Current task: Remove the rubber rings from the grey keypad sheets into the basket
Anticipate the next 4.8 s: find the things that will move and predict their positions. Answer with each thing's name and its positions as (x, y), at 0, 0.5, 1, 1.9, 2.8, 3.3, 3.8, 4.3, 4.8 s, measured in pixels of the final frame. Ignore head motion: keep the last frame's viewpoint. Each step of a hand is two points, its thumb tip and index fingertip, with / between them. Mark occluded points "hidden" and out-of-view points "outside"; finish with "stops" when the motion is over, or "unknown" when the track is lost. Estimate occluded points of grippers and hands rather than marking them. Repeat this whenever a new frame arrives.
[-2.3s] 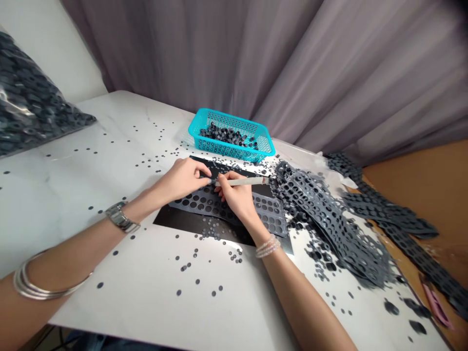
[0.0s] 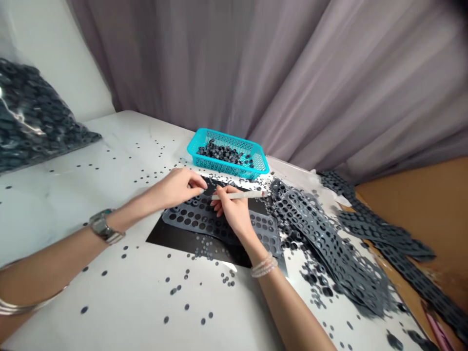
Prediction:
white craft knife: (240, 195) (230, 195) (227, 195) (236, 196) (238, 197) (229, 195) (227, 194) (239, 193) (251, 190)
left hand: (204, 189)/(209, 188) (197, 198)/(202, 201) (200, 198)/(200, 205) (189, 180)/(194, 175) (229, 178)/(237, 177) (194, 202)/(199, 205) unknown
right hand: (217, 185)/(216, 197) (206, 188)/(208, 201) (206, 189)/(207, 202) (213, 184)/(212, 196) (213, 188)/(214, 199) (205, 190)/(207, 205) (205, 191)/(207, 205) (217, 183)/(215, 194) (230, 177)/(228, 186)

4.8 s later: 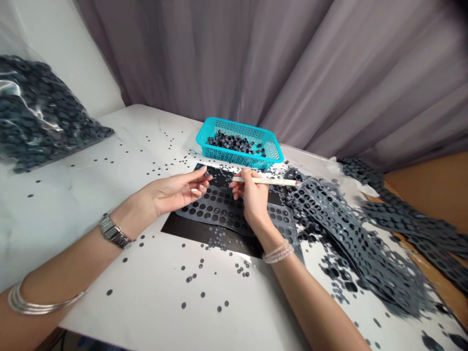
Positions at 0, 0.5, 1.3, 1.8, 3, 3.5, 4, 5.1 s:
white craft knife: (265, 180) (336, 167) (233, 184) (230, 184) (267, 174) (233, 181) (233, 180) (246, 178)
right hand: (242, 167)/(240, 177) (300, 134)/(289, 148) (208, 181)/(213, 193) (209, 182)/(213, 193) (245, 159)/(244, 173) (210, 176)/(216, 188) (210, 177)/(215, 187) (224, 170)/(228, 183)

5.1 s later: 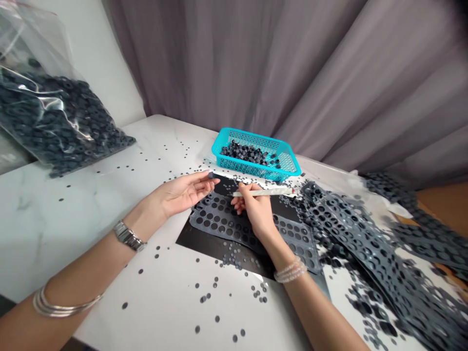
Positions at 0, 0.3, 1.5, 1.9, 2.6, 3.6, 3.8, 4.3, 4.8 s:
white craft knife: (263, 192) (258, 182) (239, 188) (245, 188) (238, 187) (254, 188) (255, 188) (240, 191) (237, 190)
small dark rubber rings: (211, 176) (209, 179) hidden hidden hidden (203, 175) (199, 182) hidden hidden
right hand: (240, 182)/(243, 195) (234, 174)/(237, 186) (219, 186)/(223, 196) (222, 181)/(224, 194) (217, 185)/(221, 197) (234, 178)/(235, 190) (232, 178)/(234, 190) (216, 188)/(220, 200) (215, 189)/(219, 201)

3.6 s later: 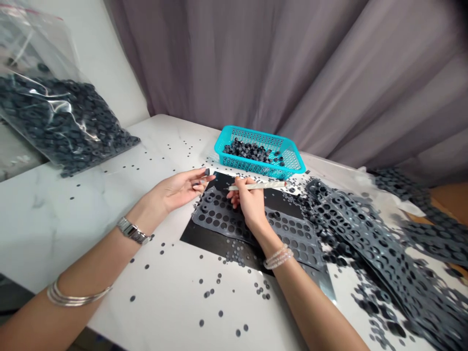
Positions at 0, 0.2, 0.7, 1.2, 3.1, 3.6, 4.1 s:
white craft knife: (257, 186) (257, 186) (243, 189) (239, 188) (273, 226) (359, 260) (291, 267)
left hand: (207, 173)/(205, 172) (200, 174)/(201, 169) (209, 198)/(212, 198) (210, 195)/(210, 202) unknown
right hand: (236, 176)/(238, 188) (235, 176)/(236, 188) (219, 186)/(223, 198) (218, 187)/(222, 199) (276, 214)/(275, 209) (352, 236)/(358, 246) (306, 261)/(298, 258)

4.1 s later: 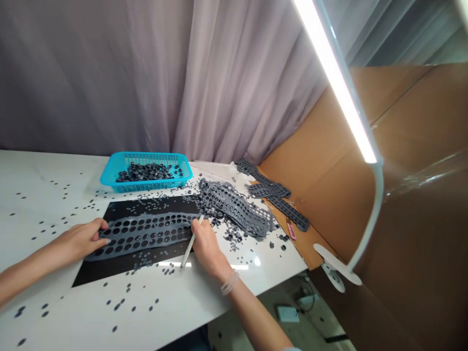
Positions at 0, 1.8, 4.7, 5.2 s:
white craft knife: (190, 245) (302, 155) (161, 207) (171, 199)
grey perforated keypad sheet: (144, 233) (235, 206) stops
grey keypad sheet with raised buttons: (269, 190) (280, 159) (129, 223) (129, 223)
left hand: (109, 239)/(107, 231) (183, 199)/(187, 202) (167, 205)/(169, 211) (164, 197)/(168, 208)
right hand: (199, 235)/(193, 236) (294, 147)/(294, 148) unknown

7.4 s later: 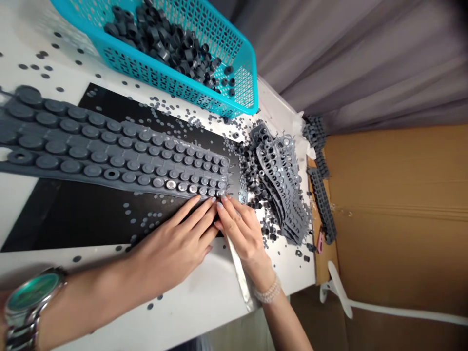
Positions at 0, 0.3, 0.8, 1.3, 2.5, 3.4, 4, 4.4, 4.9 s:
white craft knife: (236, 257) (236, 256) (236, 251) (243, 252) (254, 230) (233, 244) (222, 246) (253, 226) (228, 244)
left hand: (209, 243)/(218, 222) (211, 243)/(219, 220) (213, 240)/(223, 216) (213, 244)/(221, 216) (213, 243)/(224, 217) (196, 237)/(206, 208) (196, 239)/(210, 210) stops
right hand: (222, 224)/(216, 203) (223, 222)/(215, 202) (235, 214)/(225, 192) (223, 216)/(219, 193) (245, 191)/(238, 169) (219, 205)/(211, 190) (213, 210)/(206, 196) (244, 193)/(240, 180) (215, 207)/(208, 198)

